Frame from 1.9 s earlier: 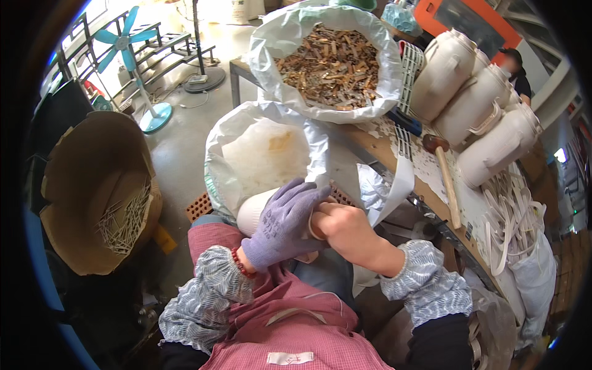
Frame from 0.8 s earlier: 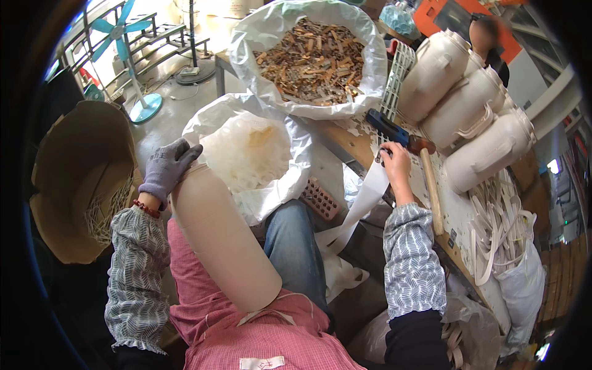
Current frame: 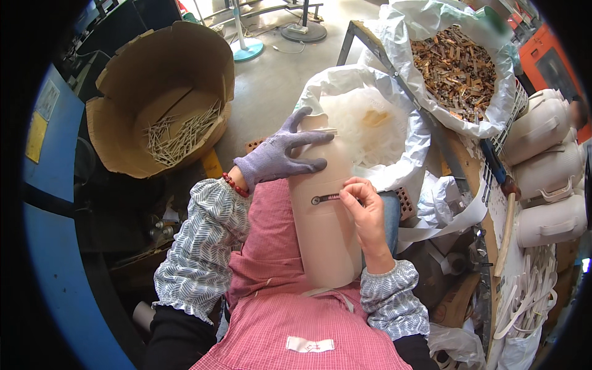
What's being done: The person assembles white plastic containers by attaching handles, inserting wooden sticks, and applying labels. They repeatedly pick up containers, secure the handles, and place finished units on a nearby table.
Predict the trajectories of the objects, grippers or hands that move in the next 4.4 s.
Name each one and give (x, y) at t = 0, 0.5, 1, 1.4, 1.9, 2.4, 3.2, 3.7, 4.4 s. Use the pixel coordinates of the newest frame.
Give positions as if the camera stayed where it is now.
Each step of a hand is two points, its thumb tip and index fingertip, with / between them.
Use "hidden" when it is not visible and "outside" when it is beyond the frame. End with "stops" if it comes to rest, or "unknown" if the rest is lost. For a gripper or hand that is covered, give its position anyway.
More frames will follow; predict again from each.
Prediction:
white plastic thermos shell: (324, 208) (322, 209) (300, 219) (296, 228) (343, 261) (335, 270) (331, 266) (360, 248) (335, 258)
copper handle insert: hidden hidden hidden hidden (445, 98) (340, 191) (332, 214) hidden hidden
left hand: (320, 169)/(329, 137) (316, 194)/(329, 135) (298, 157)/(300, 130) (250, 208)/(252, 196) (346, 221)/(348, 205) (337, 208)/(343, 183) (327, 222)/(325, 215) (331, 249)/(334, 226) (331, 173)/(346, 143)
right hand: (339, 196)/(341, 196) (333, 190)/(342, 189) (303, 197)/(297, 181) (457, 87)/(454, 80) (442, 102)/(440, 99) (351, 200)/(352, 187) (346, 225)/(344, 213) (434, 90)/(435, 85) (358, 166)/(352, 176)

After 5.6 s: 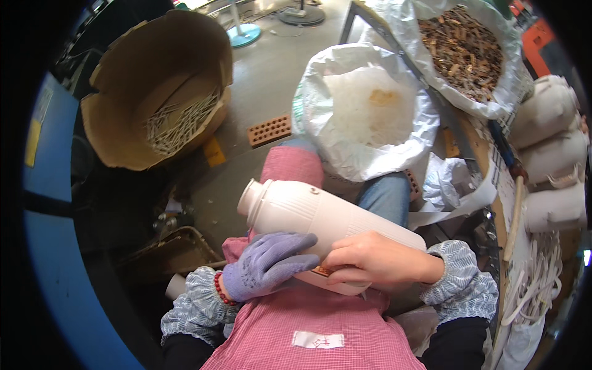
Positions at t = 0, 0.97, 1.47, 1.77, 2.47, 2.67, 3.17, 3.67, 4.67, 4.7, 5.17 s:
white plastic thermos shell: (331, 229) (410, 212) (375, 212) (383, 177) (255, 149) (271, 163) (315, 178) (300, 163) (395, 263) stops
white U-shaped carry handle: hidden hidden hidden hidden hidden hidden hidden hidden (531, 196) (523, 185) (453, 154)
round plastic base cap: hidden hidden hidden hidden (329, 286) (394, 200) (427, 171) (409, 176) hidden hidden hidden
copper handle insert: hidden (485, 183) (500, 230) (494, 155) (206, 53) (247, 81) hidden hidden hidden hidden hidden
left hand: (297, 277)/(317, 257) (387, 120)/(392, 116) (386, 119)/(388, 120) (331, 107)/(342, 96) (168, 170)/(174, 163) (183, 178)/(187, 171) (227, 180)/(231, 175) (190, 169)/(192, 150) (431, 304)/(482, 248) (460, 266)/(497, 189) (397, 216)/(391, 206)
right hand: (333, 282)/(328, 271) (519, 199)/(524, 194) (420, 337)/(426, 338) (451, 339)/(458, 340) (349, 303)/(336, 279) (407, 204)/(399, 186) (410, 203)/(431, 181) (395, 172)/(388, 169) (497, 257)/(499, 250) (484, 258)/(487, 251) (428, 226)/(423, 206)

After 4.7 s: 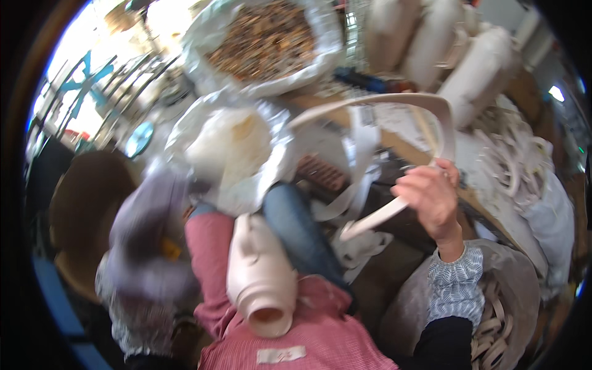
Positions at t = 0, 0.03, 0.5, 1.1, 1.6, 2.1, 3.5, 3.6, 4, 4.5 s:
white plastic thermos shell: (261, 273) (261, 273) (261, 273) (231, 269) (257, 266) (222, 266) (495, 106) stops
white U-shaped carry handle: (430, 104) (408, 102) (293, 139) (256, 180) (263, 173) (224, 197) (481, 89) stops
left hand: (208, 298)/(213, 239) (223, 260)/(223, 175) (240, 232)/(244, 225) (233, 257)/(235, 246) (237, 241)/(240, 235) (198, 254)/(203, 247) (310, 206)/(316, 191) (339, 193)/(337, 171) (368, 172)/(368, 174) (330, 212)/(325, 185)
right hand: (414, 195)/(407, 188) (389, 208)/(382, 201) (305, 217)/(297, 202) (280, 233)/(270, 229) (291, 221)/(281, 221) (264, 217)/(246, 202) (486, 133)/(499, 125) (476, 128)/(480, 120) (373, 99)/(377, 82) (366, 125)/(368, 110)

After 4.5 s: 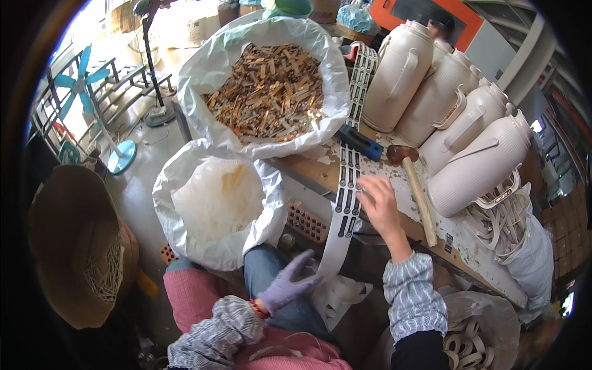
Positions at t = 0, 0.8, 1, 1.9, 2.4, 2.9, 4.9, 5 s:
white plastic thermos shell: hidden hidden hidden outside (180, 313) (210, 312) (114, 329) (112, 326)
small black label sticker: hidden hidden hidden (292, 233) (267, 265) (236, 305) hidden hidden
long strip of label stickers: (348, 194) (357, 176) (355, 179) (348, 195) stops
left hand: (317, 280)/(310, 251) (166, 353)/(157, 347) outside outside outside (177, 276)/(166, 238) (76, 338)/(76, 330) (79, 341)/(81, 336)
right hand: (355, 194)/(359, 179) (360, 199)/(361, 190) (385, 187)/(384, 178) (307, 238)/(301, 231) (225, 329)/(209, 262) (242, 303)/(243, 293) (213, 227)/(212, 216) (226, 214)/(227, 202)

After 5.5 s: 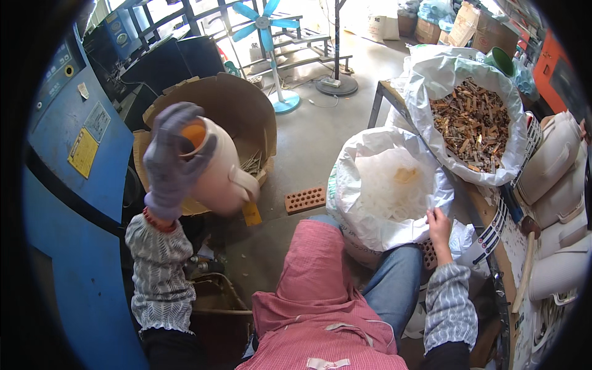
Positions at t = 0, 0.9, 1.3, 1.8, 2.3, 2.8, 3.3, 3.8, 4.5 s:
white plastic thermos shell: (215, 168) (400, 226) (390, 226) (368, 242) (378, 292) (356, 310) (355, 311) (382, 298) (360, 294)
copper handle insert: hidden hidden hidden hidden (468, 162) (364, 268) (359, 268) hidden hidden
translucent sealing ring: (431, 203) (443, 233) hidden hidden hidden hidden hidden hidden hidden
left hand: (209, 135)/(196, 109) (433, 260)/(458, 211) (425, 270)/(455, 236) (273, 210)/(260, 173) (372, 278)/(381, 257) (354, 279)/(360, 267) (352, 277)/(357, 268) (360, 293)/(362, 275) (369, 266)/(366, 239)
right hand: (431, 212)/(428, 214) (443, 247)/(442, 237) (429, 257)/(429, 258) (467, 151)/(463, 146) (467, 162)/(466, 157) (373, 275)/(373, 264) (373, 275)/(375, 272) (498, 170)/(499, 170) (394, 237)/(396, 232)

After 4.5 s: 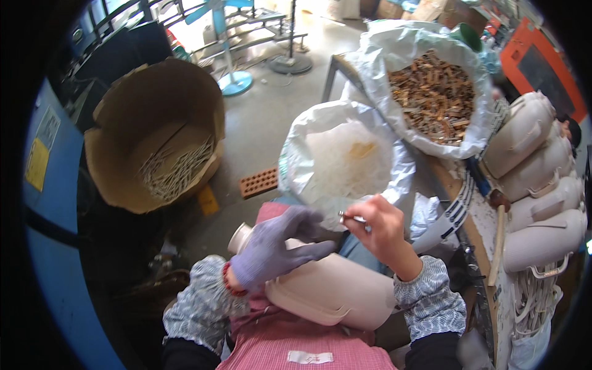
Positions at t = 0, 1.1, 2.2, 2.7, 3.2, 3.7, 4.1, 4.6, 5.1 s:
white plastic thermos shell: (319, 282) (306, 271) (357, 292) (375, 301) (374, 240) (282, 195) (289, 227) (312, 236) (351, 289)
round plastic base cap: hidden hidden hidden hidden (464, 355) (320, 319) (389, 218) (405, 242) hidden
copper handle insert: hidden hidden hidden (398, 271) (376, 178) (244, 144) (251, 176) hidden hidden
copper handle insert: (353, 218) (293, 306) hidden hidden hidden hidden hidden hidden hidden
left hand: (325, 251)/(318, 222) (280, 318)/(286, 293) (299, 290)/(304, 249) (357, 221)/(361, 220) (301, 176)/(315, 185) (179, 192)/(201, 194) (189, 217)/(209, 218) (222, 211)/(230, 210) (307, 249)/(321, 231)
right hand: (349, 217)/(350, 211) (308, 313)/(306, 305) (361, 298)/(364, 274) (471, 342)/(472, 338) (448, 358)/(471, 351) (329, 337)/(319, 318) (389, 235)/(391, 218) (386, 275)/(401, 257) (390, 220)/(398, 214)

